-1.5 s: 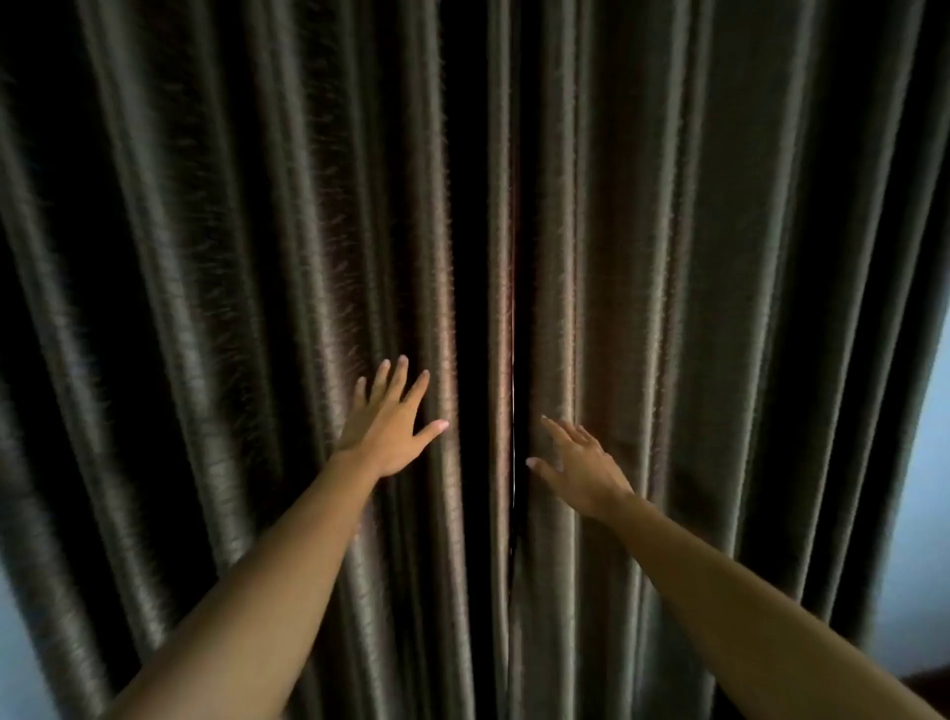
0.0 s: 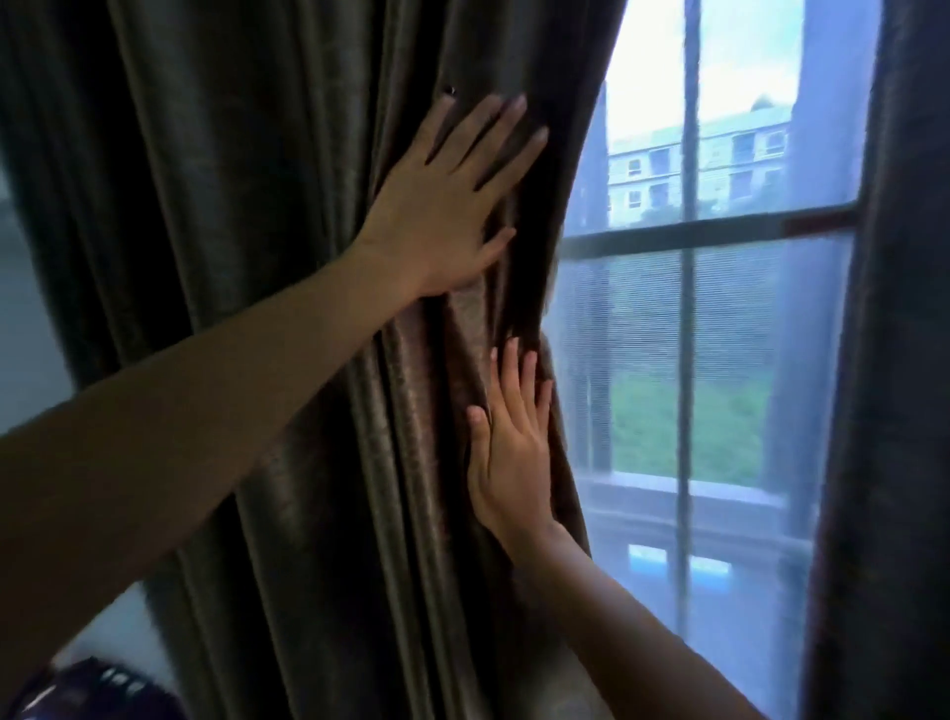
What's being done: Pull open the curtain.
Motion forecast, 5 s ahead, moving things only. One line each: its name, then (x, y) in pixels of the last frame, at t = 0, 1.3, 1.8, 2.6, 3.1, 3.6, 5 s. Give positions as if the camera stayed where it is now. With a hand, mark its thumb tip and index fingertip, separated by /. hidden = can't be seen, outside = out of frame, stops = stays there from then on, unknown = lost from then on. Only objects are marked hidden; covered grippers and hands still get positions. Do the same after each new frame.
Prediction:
brown curtain panel: (341, 356) (101, 325) (97, 333) (122, 394) (265, 387) hidden hidden
brown curtain panel: (898, 386) (898, 386) (898, 386) (898, 386) (898, 386) outside hidden
left hand: (517, 222)/(542, 122) (120, 260)/(114, 204) (117, 272)/(112, 221) (210, 229)/(213, 193) (510, 254)/(526, 194) outside unknown
right hand: (483, 399)/(499, 351) (120, 372)/(141, 346) (125, 382)/(144, 355) (252, 392)/(266, 357) (577, 443)/(587, 389) (880, 459)/(910, 355) unknown

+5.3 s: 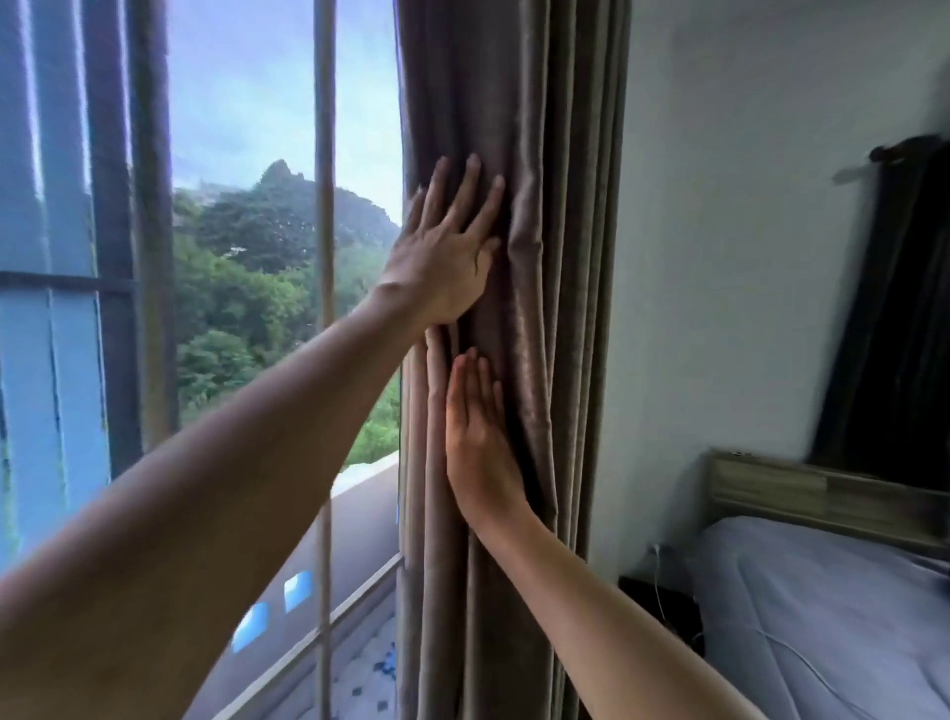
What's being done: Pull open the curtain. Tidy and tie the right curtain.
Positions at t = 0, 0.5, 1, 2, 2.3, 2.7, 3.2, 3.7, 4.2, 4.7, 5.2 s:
brown curtain panel: (505, 356) (549, 345) (569, 336) (567, 392) (560, 403) (555, 440) (557, 414) (567, 421) (556, 455) (549, 477) (541, 495)
left hand: (492, 240)/(498, 175) (571, 292)/(559, 241) (590, 305)/(581, 256) (564, 331)/(561, 280) (556, 335)/(547, 288) (534, 428)/(520, 375) (607, 462)/(568, 398) (518, 501)/(523, 431) (502, 561)/(512, 498) (505, 549)/(501, 479) (528, 528)/(501, 478)
right hand: (475, 408)/(469, 362) (538, 396)/(550, 357) (556, 395)/(570, 350) (543, 433)/(547, 389) (587, 465)/(574, 442) (646, 548)/(640, 514) (676, 552)/(699, 480) (611, 479)/(616, 438) (556, 485)/(584, 438) (552, 569)/(576, 513) (522, 638)/(523, 571)

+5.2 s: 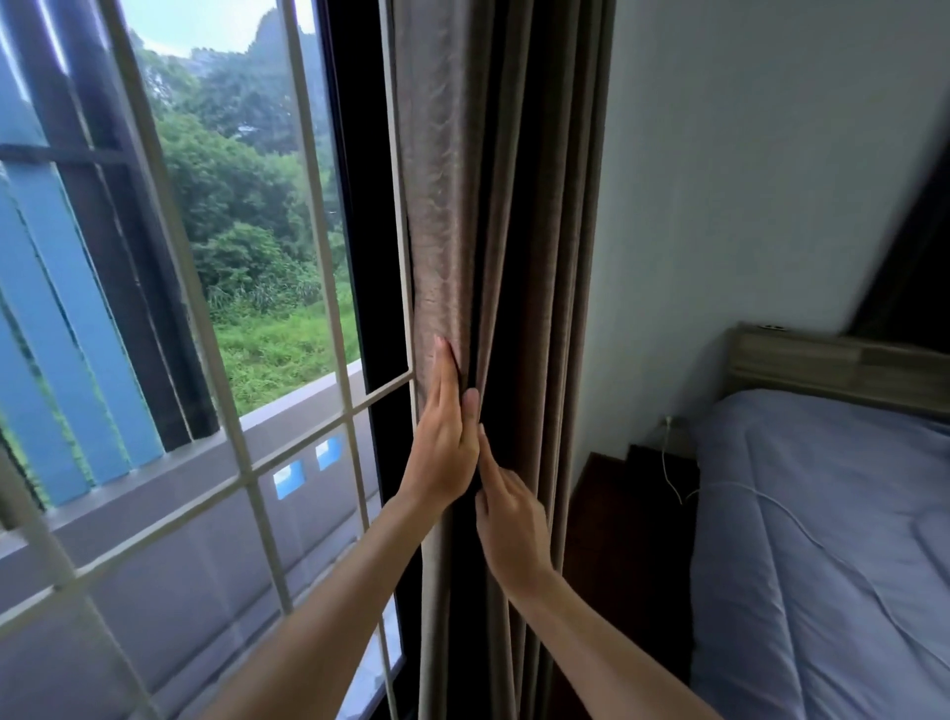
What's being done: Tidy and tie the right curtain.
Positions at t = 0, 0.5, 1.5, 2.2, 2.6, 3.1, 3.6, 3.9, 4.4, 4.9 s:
brown curtain panel: (497, 356) (495, 359) (500, 342) (507, 337) (502, 327) (497, 334) (500, 353) (503, 361) (501, 374) (505, 369)
left hand: (474, 389)/(445, 337) (425, 418)/(426, 334) (496, 382)/(453, 332) (474, 384)/(475, 323) (478, 376)/(470, 321) (473, 377)/(466, 319) (472, 377)/(465, 321) (514, 371)/(469, 320) (460, 391)/(460, 324) (466, 387)/(460, 324)
right hand: (474, 492)/(475, 432) (483, 499)/(471, 472) (485, 494)/(508, 425) (496, 524)/(488, 458) (542, 339)/(575, 295) (507, 440)/(529, 383) (498, 494)/(501, 432) (479, 507)/(478, 450) (464, 521)/(479, 472) (541, 385)/(575, 343)

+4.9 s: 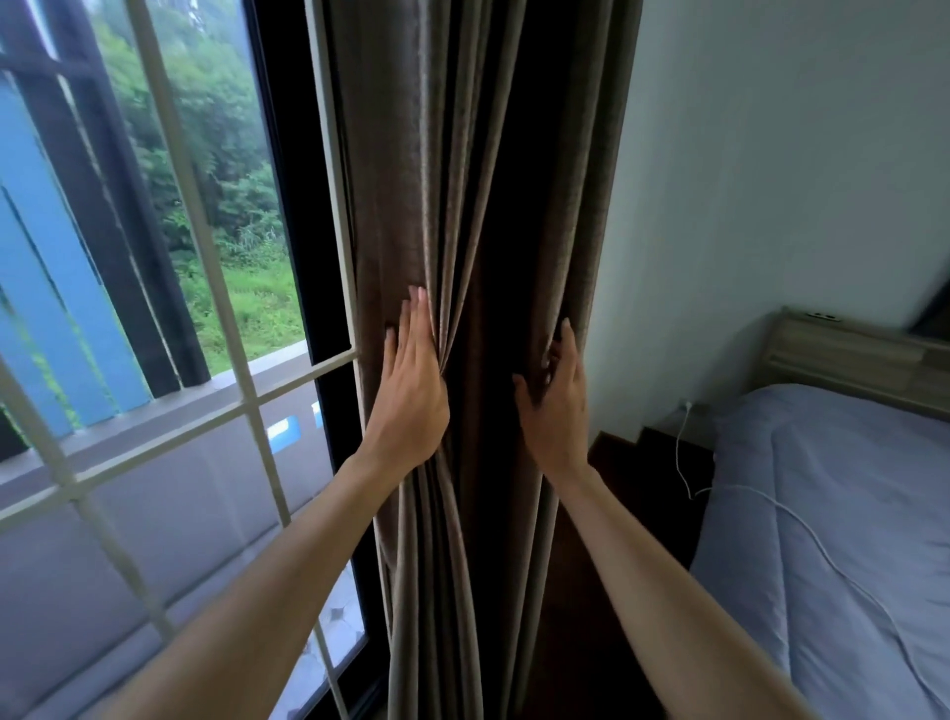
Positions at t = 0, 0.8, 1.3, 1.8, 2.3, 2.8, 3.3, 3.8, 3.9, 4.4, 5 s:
brown curtain panel: (472, 356) (474, 382) (475, 392) (467, 394) (462, 384) (453, 379) (457, 364) (458, 344) (456, 347) (463, 349) (464, 363)
left hand: (419, 376)/(410, 296) (441, 362)/(420, 298) (458, 380)/(432, 294) (457, 393)/(433, 313) (438, 390)/(430, 315) (449, 385)/(437, 307) (496, 380)/(457, 312) (474, 387)/(456, 313) (474, 390)/(455, 316) (484, 393)/(457, 315) (486, 403)/(459, 328)
right hand: (520, 377)/(567, 328) (462, 505)/(472, 433) (451, 525)/(448, 457) (526, 428)/(546, 401) (521, 431)/(521, 392) (469, 530)/(476, 465) (452, 527)/(450, 469) (413, 494)/(476, 449) (416, 486)/(474, 449) (474, 514)/(484, 464) (472, 521)/(480, 477)

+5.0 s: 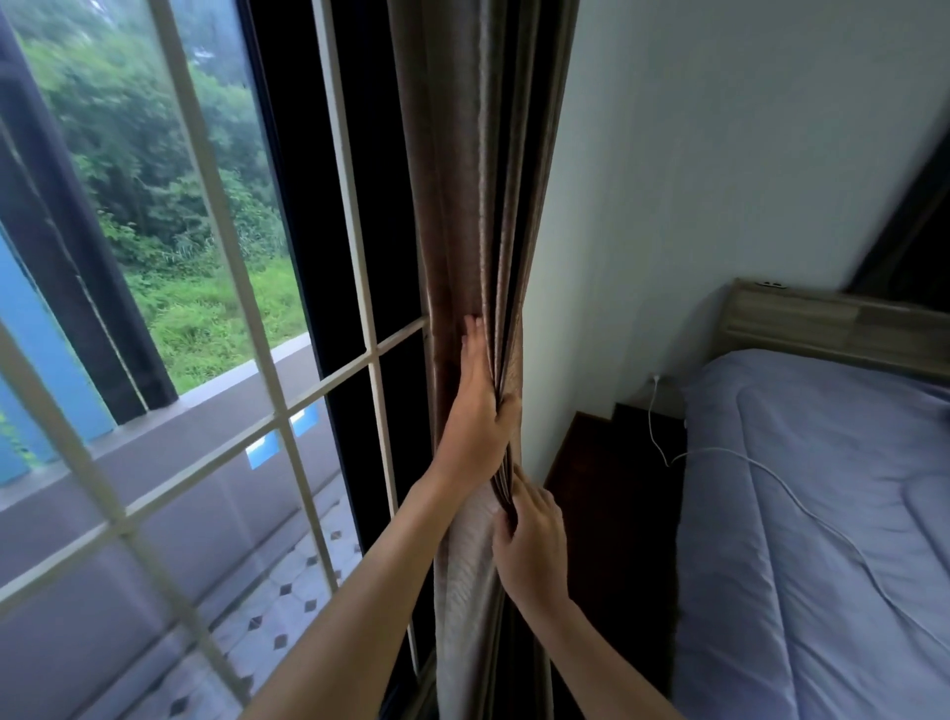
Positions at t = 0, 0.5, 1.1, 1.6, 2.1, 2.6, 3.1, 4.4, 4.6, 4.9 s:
brown curtain panel: (478, 356) (470, 339) (470, 337) (476, 339) (465, 347) (459, 371) (466, 366) (473, 376) stops
brown fabric tieback strap: hidden hidden hidden (527, 431) (527, 431) (527, 431) (525, 426) (527, 467) (538, 469) (533, 476)
left hand: (508, 393)/(475, 322) (508, 371)/(471, 318) (524, 414)/(465, 374) (513, 394)/(485, 380) (504, 385)/(484, 384) (495, 401)/(475, 418) stops
right hand: (497, 508)/(500, 466) (491, 477)/(485, 455) (517, 465)/(504, 456) (507, 448)/(495, 442) (484, 450)/(481, 410) (495, 452)/(486, 420) (514, 448)/(497, 430) (549, 489)/(540, 480) (558, 476)/(548, 473) (543, 482)/(542, 485)

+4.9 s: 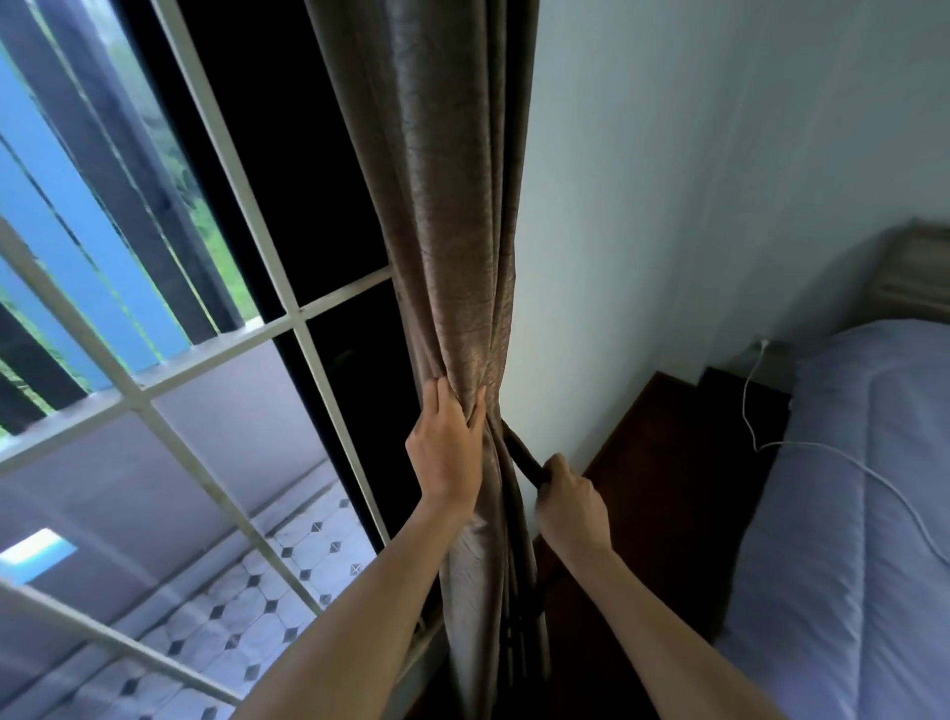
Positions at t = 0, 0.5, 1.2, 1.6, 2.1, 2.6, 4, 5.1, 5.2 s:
brown curtain panel: (460, 349) (459, 342) (461, 338) (459, 351) (457, 354) (456, 356) (444, 357) (467, 366) (472, 364)
brown fabric tieback strap: (534, 472) (550, 529) (565, 521) (539, 488) (527, 566) (472, 579) (455, 543) (478, 475) (479, 470)
left hand: (480, 389)/(455, 397) (479, 394)/(454, 400) (480, 393)/(455, 398) (482, 393)/(456, 399) (482, 393)/(458, 395) (478, 390)/(455, 387) (478, 392)/(456, 383) (437, 477)/(447, 467) (435, 467)/(451, 453)
right hand: (549, 479)/(546, 482) (543, 484)/(539, 468) (529, 475)/(528, 481) (533, 485)/(540, 483) (509, 513)/(520, 507) (454, 508)/(444, 498) (440, 480)/(452, 433) (478, 483)/(488, 452) (481, 479)/(489, 446)

